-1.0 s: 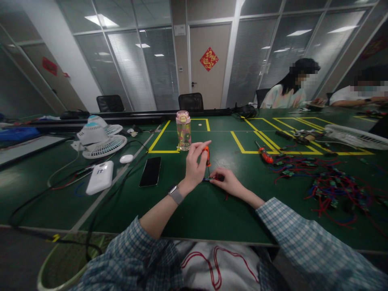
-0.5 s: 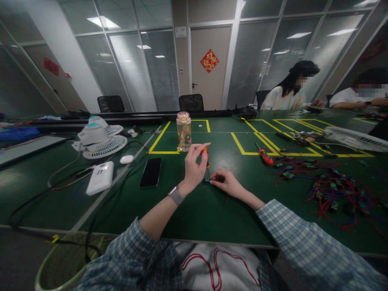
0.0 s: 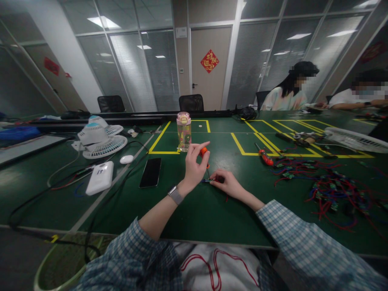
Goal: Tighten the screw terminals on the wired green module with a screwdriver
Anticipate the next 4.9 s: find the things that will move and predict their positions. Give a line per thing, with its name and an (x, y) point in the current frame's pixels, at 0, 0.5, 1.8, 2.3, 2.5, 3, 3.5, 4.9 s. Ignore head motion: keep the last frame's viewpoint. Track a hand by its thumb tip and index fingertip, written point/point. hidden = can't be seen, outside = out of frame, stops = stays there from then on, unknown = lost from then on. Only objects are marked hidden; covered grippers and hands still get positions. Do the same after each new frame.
left hand: (207, 152)/(211, 145) (213, 149)/(216, 143) (210, 145)/(213, 142) (210, 146)/(212, 142) (208, 144)/(213, 141) stops

